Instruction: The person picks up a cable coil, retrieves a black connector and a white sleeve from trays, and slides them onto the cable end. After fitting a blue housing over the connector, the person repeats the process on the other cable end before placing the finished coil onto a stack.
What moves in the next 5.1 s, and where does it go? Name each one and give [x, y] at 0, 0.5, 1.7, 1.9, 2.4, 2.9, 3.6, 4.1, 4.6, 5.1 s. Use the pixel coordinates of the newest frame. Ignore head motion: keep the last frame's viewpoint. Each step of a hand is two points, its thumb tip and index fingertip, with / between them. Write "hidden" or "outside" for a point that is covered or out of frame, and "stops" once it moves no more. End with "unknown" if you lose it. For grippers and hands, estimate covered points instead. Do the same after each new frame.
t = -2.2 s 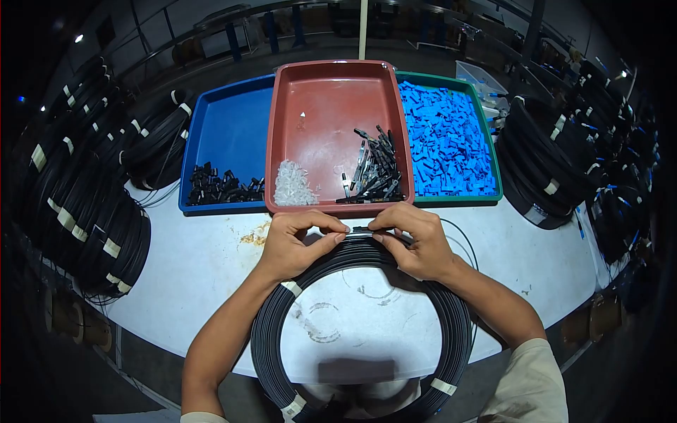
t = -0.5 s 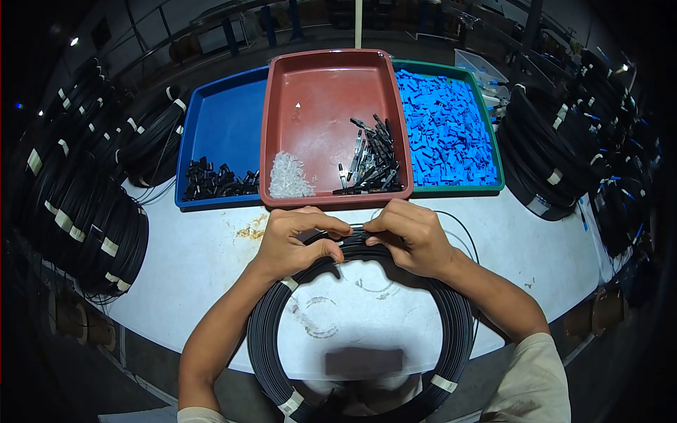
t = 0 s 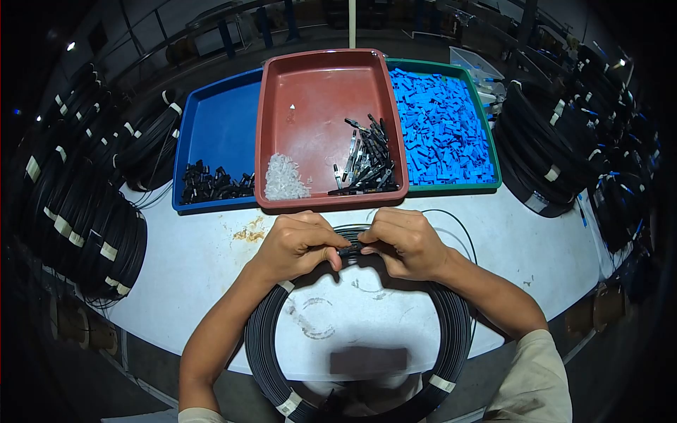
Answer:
black cable coil: [358, 330] [356, 327] [358, 327] [358, 327] [359, 329] [376, 338] [395, 308] [395, 304] [396, 304] [375, 321]
black connector: [351, 249] [351, 249] [352, 248] [350, 248] [346, 234] hidden hidden hidden hidden hidden
left hand: [338, 253]/[342, 243] [345, 263]/[341, 245] [345, 264]/[340, 244] [345, 262]/[341, 244] [349, 276]/[344, 228] [347, 268]/[334, 223] [449, 178]/[463, 174] [462, 160]/[469, 159] [475, 155]/[472, 149] [362, 164]/[351, 167]
right hand: [367, 249]/[371, 243] [368, 250]/[371, 242] [366, 250]/[368, 240] [364, 250]/[366, 240] [363, 243]/[356, 227] [361, 247]/[351, 232] [366, 256]/[352, 243] [369, 256]/[348, 242] [366, 258]/[351, 242] [362, 248]/[354, 237]

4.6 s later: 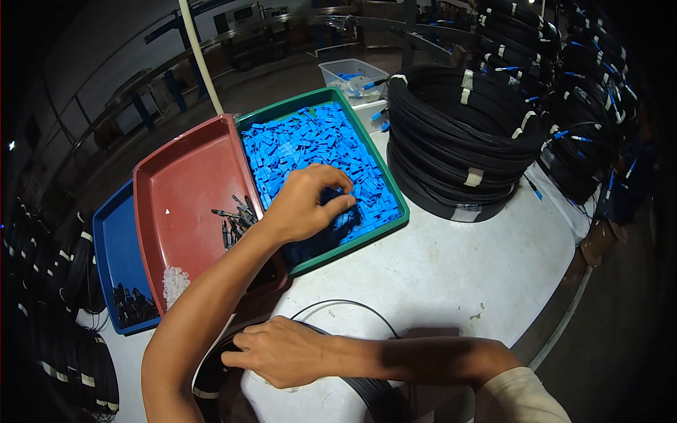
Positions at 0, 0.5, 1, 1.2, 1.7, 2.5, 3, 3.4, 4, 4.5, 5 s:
black cable coil: [300, 402] outside outside outside outside stops
blue connector housing: hidden [205, 301] [178, 345] [182, 349] [205, 352] [211, 360] [211, 367] [214, 367] [212, 363] [189, 353] [202, 354]
left hand: [351, 205]/[348, 197] [197, 296]/[194, 299] [172, 350]/[174, 328] [183, 355]/[179, 337] [214, 356]/[199, 349] [220, 365]/[207, 356] [219, 371]/[211, 359] [221, 371]/[214, 361] [221, 367]/[208, 359] [186, 358]/[180, 340] [212, 360]/[191, 341]
right hand: [257, 366]/[235, 357] [241, 365]/[230, 357] [242, 360]/[228, 350] [243, 360]/[228, 351] [243, 364]/[227, 356] [251, 374]/[230, 367] [250, 375]/[232, 371] [252, 376]/[234, 371] [246, 375]/[233, 366] [242, 367]/[229, 361] [237, 353]/[223, 349]

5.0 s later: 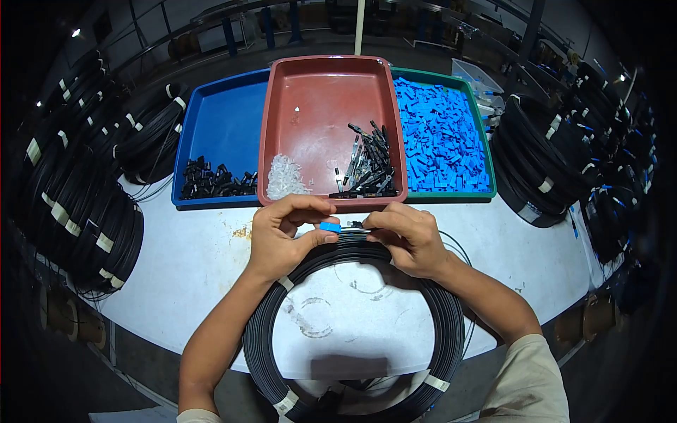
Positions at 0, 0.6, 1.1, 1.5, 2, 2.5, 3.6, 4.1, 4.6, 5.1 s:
black connector: [358, 225] [353, 234] [359, 232] [359, 234] [358, 246] [359, 244] [358, 242] [357, 241] [361, 249] [356, 247]
blue connector housing: [330, 227] [335, 235] [340, 237] [340, 241] [339, 250] [342, 248] [339, 245] hidden hidden hidden
left hand: [335, 238]/[327, 211] [339, 243]/[330, 210] [341, 246]/[335, 230] [343, 245]/[342, 225] [342, 253]/[349, 224] [346, 254]/[350, 214] [342, 251]/[338, 224] [342, 249]/[346, 236] [347, 259]/[352, 251] [344, 255]/[345, 248]
right hand: [369, 235]/[365, 224] [372, 243]/[361, 234] [363, 243]/[376, 222] [367, 236]/[372, 225] [372, 246]/[372, 237] [372, 247]/[371, 238] [366, 246]/[370, 237] [364, 245]/[369, 235] [370, 254]/[370, 243] [362, 253]/[363, 238]

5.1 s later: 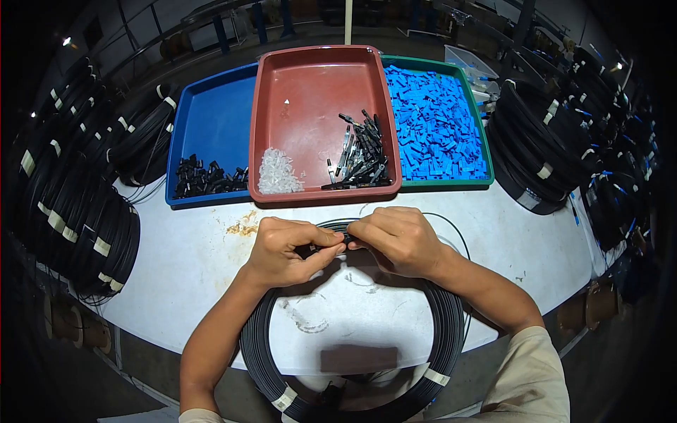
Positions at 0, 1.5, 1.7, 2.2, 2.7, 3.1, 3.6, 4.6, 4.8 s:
left hand: [336, 248]/[336, 240] [340, 251]/[337, 247] [340, 254]/[341, 247] [339, 251]/[342, 246] [343, 253]/[346, 247] [339, 247]/[339, 238] [341, 251]/[346, 245] [342, 254]/[342, 243] [342, 256]/[341, 253]

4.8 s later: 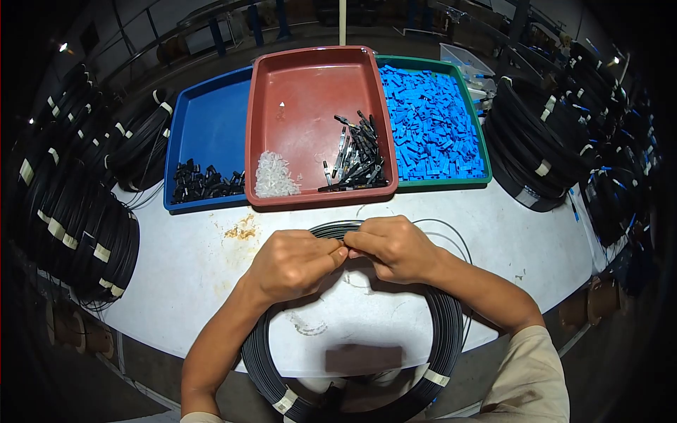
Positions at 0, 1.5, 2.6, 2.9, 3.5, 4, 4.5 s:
left hand: [338, 259]/[338, 256] [333, 255]/[330, 248] [336, 261]/[337, 256] [336, 251]/[332, 242] [332, 251]/[331, 253] [340, 255]/[338, 253] [334, 243]/[329, 201]
right hand: [357, 257]/[353, 245] [359, 254]/[350, 236] [363, 255]/[348, 242] [356, 252]/[351, 237] [354, 250]/[343, 237] [364, 253]/[351, 236] [354, 238]/[350, 226]

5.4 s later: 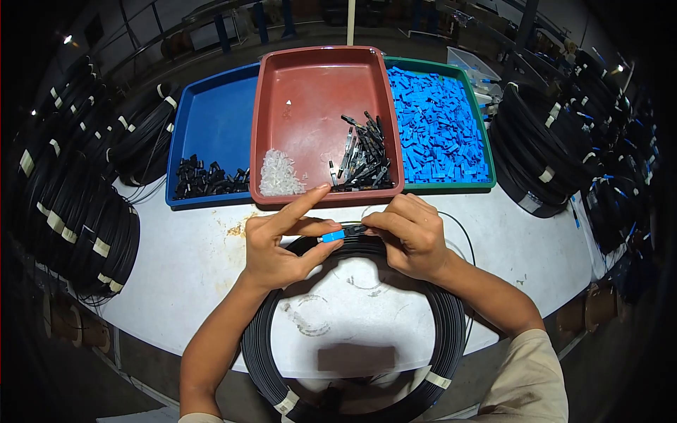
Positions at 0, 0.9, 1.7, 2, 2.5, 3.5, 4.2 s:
black cable coil: [353, 330] [354, 331] [343, 345] [347, 343] outside [246, 304] [277, 341]
black connector: [354, 231] [359, 219] [364, 202] [402, 139] [574, 133] hidden hidden
blue connector housing: [333, 236] [337, 222] [345, 197] [388, 122] [590, 116] hidden hidden
left hand: [335, 242]/[324, 182] [313, 226]/[301, 168] outside/[369, 420] outside outside [171, 343]/[166, 325] [227, 394]/[221, 383]
right hand: [377, 233]/[371, 221] [374, 224]/[375, 216] [392, 212]/[382, 204] [440, 182]/[416, 162] [548, 169]/[545, 135] [426, 261]/[419, 253] [366, 265]/[360, 259]

